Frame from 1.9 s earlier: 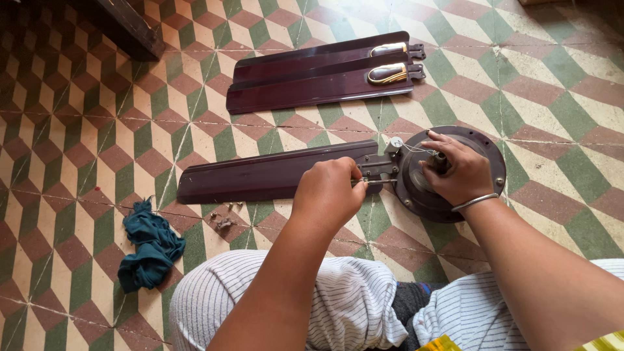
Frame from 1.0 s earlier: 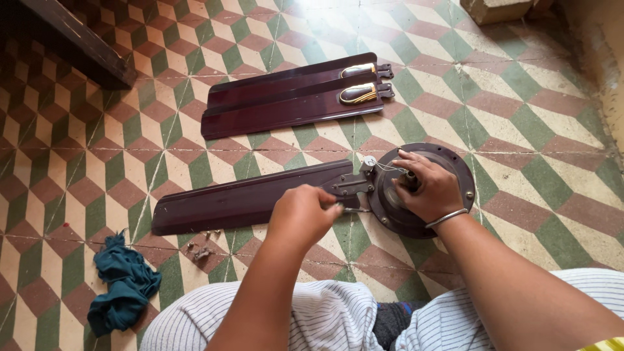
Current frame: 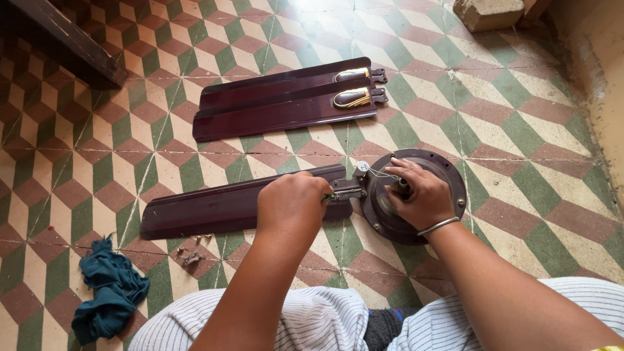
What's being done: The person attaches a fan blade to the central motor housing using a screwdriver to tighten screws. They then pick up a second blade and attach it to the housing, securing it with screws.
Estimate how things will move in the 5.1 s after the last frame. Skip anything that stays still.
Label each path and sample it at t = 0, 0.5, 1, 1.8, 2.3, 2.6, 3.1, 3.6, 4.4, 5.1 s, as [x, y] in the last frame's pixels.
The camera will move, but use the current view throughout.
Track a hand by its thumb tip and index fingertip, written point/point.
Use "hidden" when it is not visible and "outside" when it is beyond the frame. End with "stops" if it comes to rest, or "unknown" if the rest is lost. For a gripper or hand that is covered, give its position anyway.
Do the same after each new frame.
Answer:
green-handled screwdriver: [334, 195] [350, 195] [351, 199] [377, 213] [395, 223] [404, 222] [416, 161] [399, 222] [448, 169] [412, 273]
left hand: [323, 203]/[328, 191] [324, 198]/[331, 199] [327, 203]/[335, 203] [345, 210]/[345, 213] [336, 209]/[333, 207] [332, 204]/[334, 198] [323, 203]/[317, 206] [332, 219]/[321, 213] [336, 198]/[330, 198] [349, 220]/[350, 215]
right hand: [388, 188]/[388, 169] [388, 189]/[387, 169] [387, 190]/[386, 171] [388, 190]/[392, 181] stops

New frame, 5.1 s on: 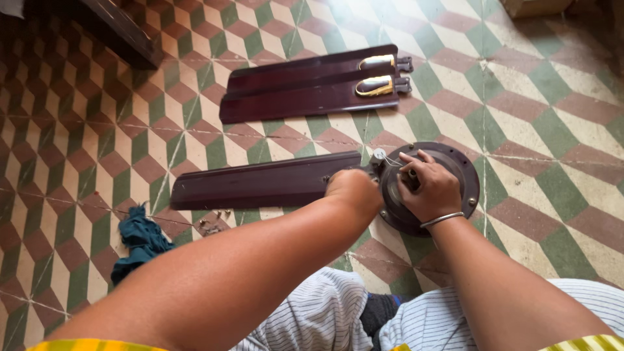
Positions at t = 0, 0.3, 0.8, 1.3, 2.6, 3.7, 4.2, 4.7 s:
green-handled screwdriver: [358, 214] [354, 229] [349, 259] [337, 254] stops
gray-brown clump of lint: [212, 231] [212, 231] [212, 231] [212, 231] [212, 231] [212, 231] [212, 231] [206, 244]
left hand: [357, 207]/[359, 203] [324, 242]/[328, 230] [334, 256]/[336, 237] [278, 199]/[275, 204] [326, 235]/[307, 215] [303, 237]/[299, 237] [207, 217]/[206, 211] [206, 246]/[203, 242]
right hand: [401, 178]/[406, 170] [401, 176]/[405, 169] [400, 178]/[410, 170] [407, 181]/[413, 171] [403, 180]/[406, 166] [407, 178]/[412, 160] [410, 177]/[415, 162] [410, 174]/[419, 162]

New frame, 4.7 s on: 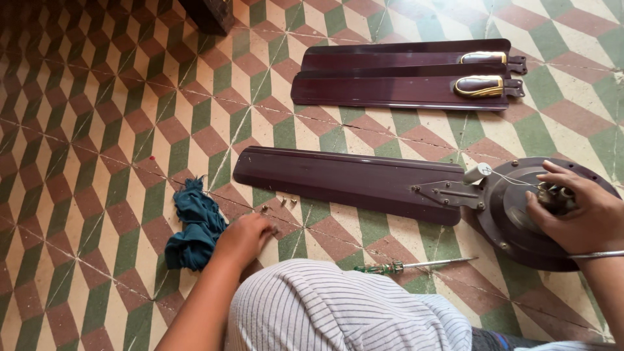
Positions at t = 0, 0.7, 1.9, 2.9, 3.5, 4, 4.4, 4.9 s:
small metal screw: [264, 208] [262, 200] [458, 185] [369, 194] [374, 187] [374, 188] [376, 184] [375, 182]
gray-brown clump of lint: [271, 231] [252, 244] stops
left hand: [270, 232]/[267, 228] [269, 203]/[258, 199] [459, 186]/[459, 183] [363, 191]/[366, 189] [369, 189]/[373, 187] [368, 188]/[371, 186] [370, 185]/[374, 183] [369, 182]/[373, 181]
right hand: [528, 193]/[543, 181] [525, 190]/[539, 178] [527, 197]/[538, 180] [531, 196]/[544, 186] [536, 191]/[551, 183] [535, 190]/[550, 182] [531, 183]/[546, 175] [529, 181]/[545, 178]

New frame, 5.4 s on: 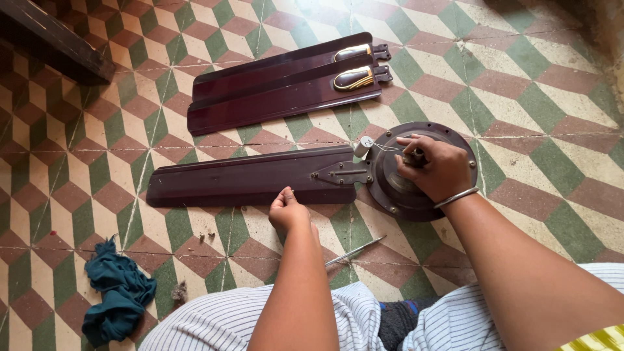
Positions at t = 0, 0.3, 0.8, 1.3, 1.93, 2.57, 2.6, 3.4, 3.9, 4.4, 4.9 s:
green-handled screwdriver: [340, 257] [340, 257] [340, 257] [340, 257] [340, 257] [340, 257] [340, 257] [340, 257] [340, 257] [340, 257] [362, 249]
small metal screw: [291, 190] [275, 187] [359, 159] hidden hidden hidden hidden hidden hidden hidden hidden
left hand: [286, 189]/[292, 190] [274, 183]/[282, 188] [361, 157]/[359, 159] [369, 157]/[365, 158] [354, 155]/[340, 151] [363, 164]/[372, 157] [362, 164]/[372, 155] [369, 163]/[356, 154] [360, 166]/[364, 158] [363, 166]/[349, 154] [342, 253]/[342, 241]

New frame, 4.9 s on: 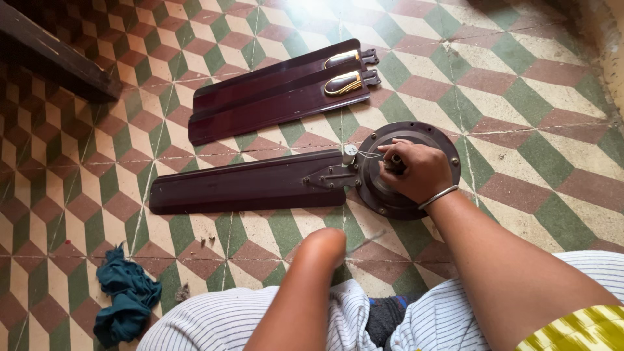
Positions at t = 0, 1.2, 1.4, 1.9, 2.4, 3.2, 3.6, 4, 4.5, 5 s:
green-handled screwdriver: [349, 252] [285, 155] [270, 143] [271, 144] [282, 144] [295, 151] [300, 157] [298, 160] [298, 159] [331, 161]
left hand: [333, 256]/[334, 244] [320, 151]/[296, 144] [321, 133]/[294, 136] [328, 134]/[300, 139] [341, 137]/[309, 138] [349, 150]/[317, 148] [341, 148]/[321, 140] [350, 159]/[320, 151] [338, 157]/[328, 153] [331, 154]/[327, 156]

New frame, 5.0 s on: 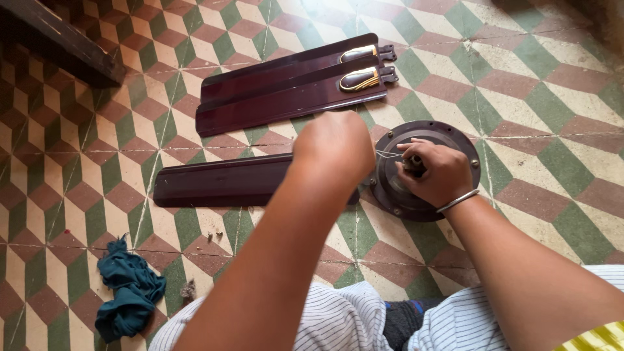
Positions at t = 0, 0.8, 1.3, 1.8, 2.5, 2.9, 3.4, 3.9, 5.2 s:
green-handled screwdriver: [367, 155] [377, 162] [361, 160] [371, 162] [350, 164] [353, 163] [354, 162] [349, 174] [346, 172]
left hand: [354, 147]/[349, 149] [351, 173]/[350, 169] [349, 162]/[338, 157] [346, 181]/[345, 180] [340, 171]/[326, 172] [329, 174]/[329, 176] [334, 168]/[333, 167] [325, 193]/[334, 172] [341, 185]/[328, 189]

